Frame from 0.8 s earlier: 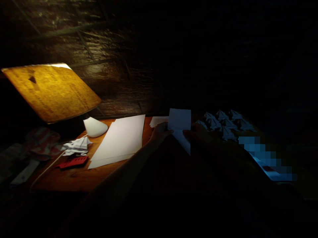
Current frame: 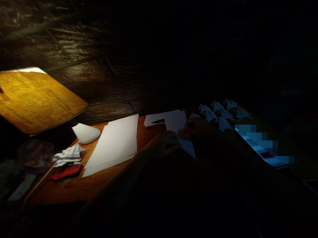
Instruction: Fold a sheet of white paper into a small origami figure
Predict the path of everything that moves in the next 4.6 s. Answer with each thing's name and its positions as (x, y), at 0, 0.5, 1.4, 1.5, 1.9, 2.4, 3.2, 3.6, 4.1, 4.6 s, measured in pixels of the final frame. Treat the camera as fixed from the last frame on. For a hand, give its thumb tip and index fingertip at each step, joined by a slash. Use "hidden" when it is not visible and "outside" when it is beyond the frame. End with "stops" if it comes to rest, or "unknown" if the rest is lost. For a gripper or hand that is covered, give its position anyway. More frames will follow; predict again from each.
partly folded white paper sheet: (179, 131) (179, 131) (182, 133) (182, 135) (183, 135) (179, 133) (177, 135) (180, 137) (179, 139) (184, 150)
left hand: (179, 147)/(182, 148) (177, 154)/(185, 152) (183, 156)/(180, 157) (183, 155)/(180, 155) (182, 153)/(180, 142) (175, 147)/(172, 140) (171, 147)/(175, 138) (175, 151)/(176, 131) (173, 141)/(175, 129) (171, 132)/(174, 126)
right hand: (182, 131)/(185, 130) (185, 123)/(186, 121) (188, 118)/(187, 115) (188, 119)/(186, 116) (188, 122)/(186, 117) (189, 120)/(185, 116) (190, 120)/(183, 121) (195, 118)/(194, 122) (182, 131)/(180, 129) (178, 137)/(177, 133)

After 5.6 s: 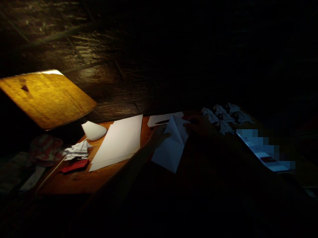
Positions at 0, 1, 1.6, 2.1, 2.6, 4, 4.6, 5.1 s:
partly folded white paper sheet: (171, 144) (173, 147) (174, 150) (174, 151) (176, 154) stops
left hand: (173, 135)/(173, 130) (170, 138)/(169, 135) (166, 140)/(170, 136) (165, 141)/(171, 141) (179, 148)/(185, 142) (179, 147)/(188, 146) stops
right hand: (185, 124)/(185, 124) (192, 129)/(188, 130) (194, 129)/(187, 129) (194, 129)/(187, 131) (193, 130)/(186, 131) (190, 128)/(187, 128) stops

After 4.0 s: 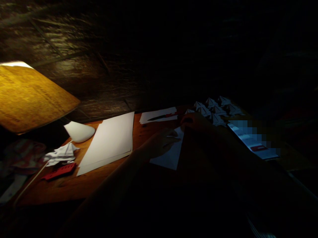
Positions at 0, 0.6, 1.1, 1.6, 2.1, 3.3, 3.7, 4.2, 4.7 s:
right hand: (184, 123)/(181, 124) (185, 123)/(182, 123) (185, 123)/(182, 124) (191, 123)/(181, 125) (189, 126)/(181, 129) (184, 127)/(182, 128) stops

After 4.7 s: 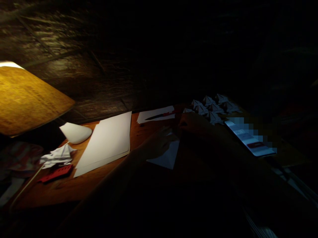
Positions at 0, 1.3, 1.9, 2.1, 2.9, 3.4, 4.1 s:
left hand: (168, 143)/(177, 140) (168, 145)/(178, 141) (168, 146)/(175, 140) (167, 143)/(172, 140) (164, 145)/(167, 137) (161, 143)/(168, 134) (169, 143)/(173, 134)
right hand: (181, 127)/(180, 127) (185, 126)/(178, 127) (178, 134)/(179, 127) (177, 134)/(179, 128) (178, 135)/(179, 128) (176, 135)/(177, 129) (177, 131)/(177, 129)

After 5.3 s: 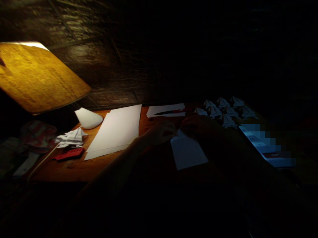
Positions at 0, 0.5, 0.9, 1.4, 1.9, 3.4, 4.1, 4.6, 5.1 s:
left hand: (176, 136)/(177, 137) (176, 136)/(177, 137) (175, 135)/(181, 134) (175, 135)/(183, 133) stops
right hand: (185, 129)/(180, 127) (189, 131)/(180, 125) (189, 132)/(181, 125) (189, 141)/(181, 125) (189, 141)/(181, 125) (189, 132)/(181, 125) stops

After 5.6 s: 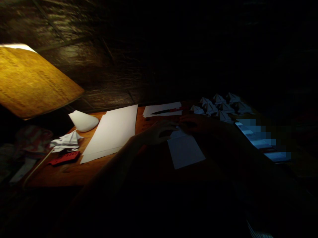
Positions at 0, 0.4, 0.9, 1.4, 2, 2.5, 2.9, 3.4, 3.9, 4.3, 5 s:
left hand: (171, 137)/(179, 131) (170, 138)/(179, 127) (170, 138)/(178, 129) (170, 138)/(179, 130) (171, 133)/(178, 130) (170, 134)/(176, 132) (170, 134)/(175, 132) (170, 135)/(173, 134) (170, 135)/(172, 135) (172, 133)/(175, 133) (174, 133)/(179, 122)

